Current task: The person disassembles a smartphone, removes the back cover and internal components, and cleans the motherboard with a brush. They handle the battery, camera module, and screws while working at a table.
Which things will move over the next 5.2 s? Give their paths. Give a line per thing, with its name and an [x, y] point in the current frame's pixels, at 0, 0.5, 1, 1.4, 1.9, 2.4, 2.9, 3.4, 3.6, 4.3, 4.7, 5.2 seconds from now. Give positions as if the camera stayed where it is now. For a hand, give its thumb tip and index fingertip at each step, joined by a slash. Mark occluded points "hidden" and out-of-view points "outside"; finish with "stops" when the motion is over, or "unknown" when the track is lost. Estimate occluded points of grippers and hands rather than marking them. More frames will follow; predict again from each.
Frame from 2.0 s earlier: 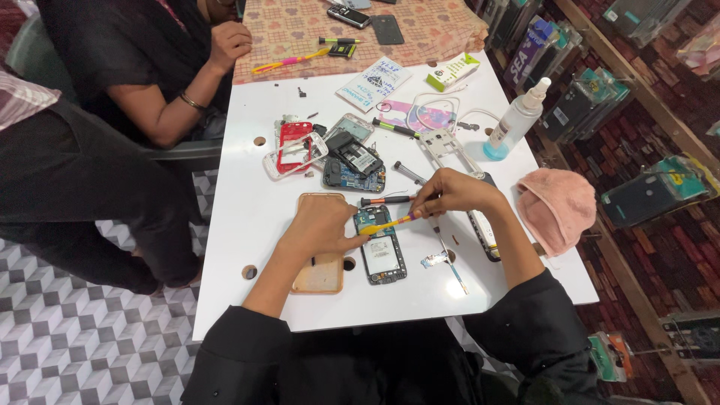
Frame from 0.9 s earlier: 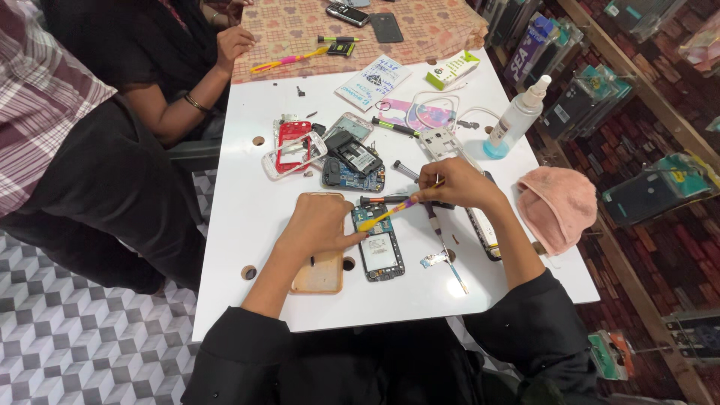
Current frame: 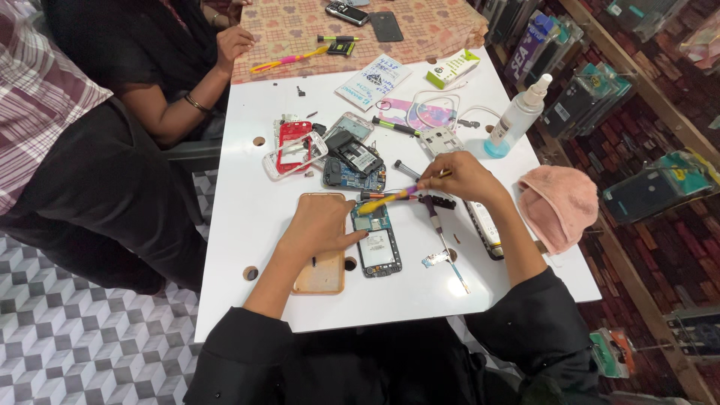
yellow and purple toothbrush: [406, 191] [415, 201] [425, 197] [425, 192] [421, 146] [395, 151] [390, 163] [396, 165] [400, 174] [396, 173] [398, 171] [406, 165]
teal phone motherboard: [369, 216] [368, 214] [368, 213] [369, 213] [356, 194] [356, 164] [355, 157] [353, 156] [354, 167] [359, 183] [358, 188] [359, 191]
left hand: [365, 236]/[347, 212] [364, 230]/[342, 217] [365, 233]/[349, 209] [363, 232]/[352, 209] [353, 189]/[343, 197] [334, 154]/[353, 159] [334, 157]/[341, 148] [336, 158]/[343, 150] [336, 161]/[345, 154] [344, 171]/[353, 163] [344, 173]/[352, 165] [346, 176]/[353, 170]
right hand: [422, 190]/[420, 185] [429, 193]/[429, 188] [440, 187]/[439, 183] [442, 184]/[440, 180] [440, 148]/[437, 148] [410, 150]/[410, 145] [410, 158]/[407, 152] [413, 160]/[409, 153] [414, 167]/[411, 161] [413, 168]/[410, 162] [415, 164]/[412, 158] [424, 158]/[421, 153]

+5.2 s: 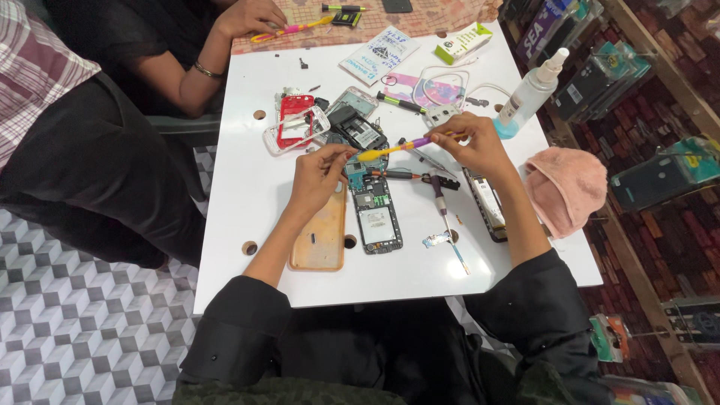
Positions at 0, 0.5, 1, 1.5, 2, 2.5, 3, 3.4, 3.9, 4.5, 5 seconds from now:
yellow and purple toothbrush: [411, 145] [407, 165] [427, 160] [429, 157] [412, 141] [414, 143] [411, 137] [422, 137] [410, 143] [410, 144] [404, 147]
teal phone motherboard: [361, 170] [371, 176] [371, 175] [369, 171] [351, 151] [356, 154] [347, 151] [351, 145] stops
left hand: [348, 154]/[356, 148] [356, 165]/[365, 161] [356, 167]/[365, 161] [354, 162]/[364, 156] [344, 164]/[343, 125] [351, 150]/[356, 138] [348, 149]/[347, 131] [356, 144]/[356, 122] [364, 138]/[366, 115] [363, 137]/[368, 120] [358, 138]/[365, 122]
right hand: [429, 138]/[427, 132] [417, 171]/[410, 153] [442, 155]/[439, 141] [444, 151]/[443, 138] [426, 145]/[426, 131] [428, 146]/[430, 132] [427, 141]/[432, 130] [436, 138]/[443, 126] [421, 141]/[425, 126] [420, 141]/[421, 128] [415, 145]/[418, 130]

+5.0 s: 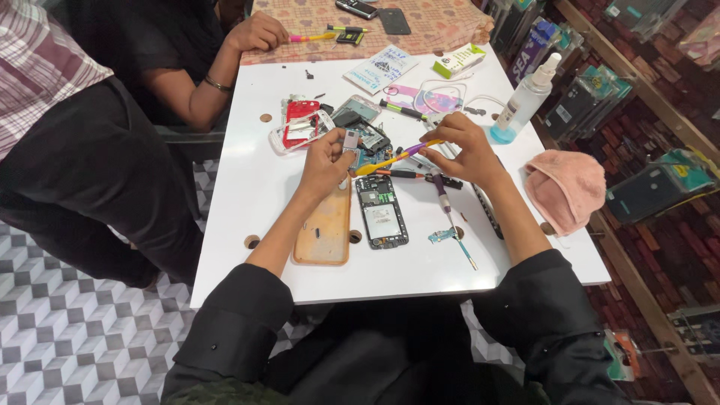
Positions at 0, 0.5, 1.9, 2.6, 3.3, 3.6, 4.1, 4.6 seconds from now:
yellow and purple toothbrush: [405, 154] [402, 159] [390, 176] [409, 189] [403, 191] [407, 201] [409, 190] [409, 194]
teal phone motherboard: [351, 149] [349, 155] [351, 164] [373, 191] [373, 197] stops
left hand: [360, 146]/[367, 130] [358, 152]/[361, 141] [357, 165]/[364, 154] [369, 196]/[373, 183] [368, 197]/[381, 182] [365, 194]/[382, 181] [370, 224]/[379, 187] [372, 226]/[377, 189]
right hand: [416, 152]/[419, 138] [415, 156]/[414, 141] [408, 173]/[402, 158] [427, 182]/[422, 173] [426, 190]/[418, 182] [425, 191]/[419, 183] [431, 187]/[425, 179] [431, 184]/[424, 177]

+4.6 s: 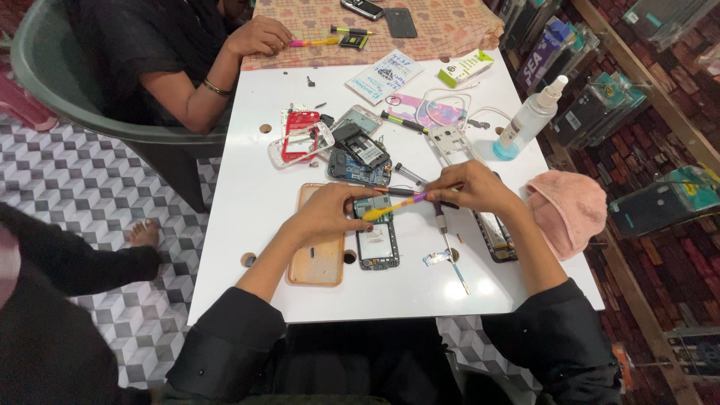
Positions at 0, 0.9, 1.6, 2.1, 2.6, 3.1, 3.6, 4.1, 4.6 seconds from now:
yellow and purple toothbrush: [409, 201] [430, 198] [428, 203] [413, 206] [415, 192] [421, 208] [425, 193] [422, 184] [403, 192]
teal phone motherboard: [372, 209] [371, 208] [363, 218] [360, 226] [367, 214] [366, 208] stops
left hand: [371, 234]/[378, 196] [368, 230]/[379, 194] [352, 219]/[367, 211] [350, 237]/[377, 202] [354, 235]/[349, 223] [356, 221]/[367, 190] [367, 222]/[369, 188] [360, 230]/[370, 186] [363, 233]/[378, 172]
right hand: [432, 193]/[425, 184] [449, 189]/[444, 180] [447, 196]/[443, 192] [434, 200]/[429, 194] [435, 189]/[429, 184] [437, 199]/[431, 194] [441, 187]/[435, 181] [440, 184]/[435, 180] [422, 190]/[418, 183]

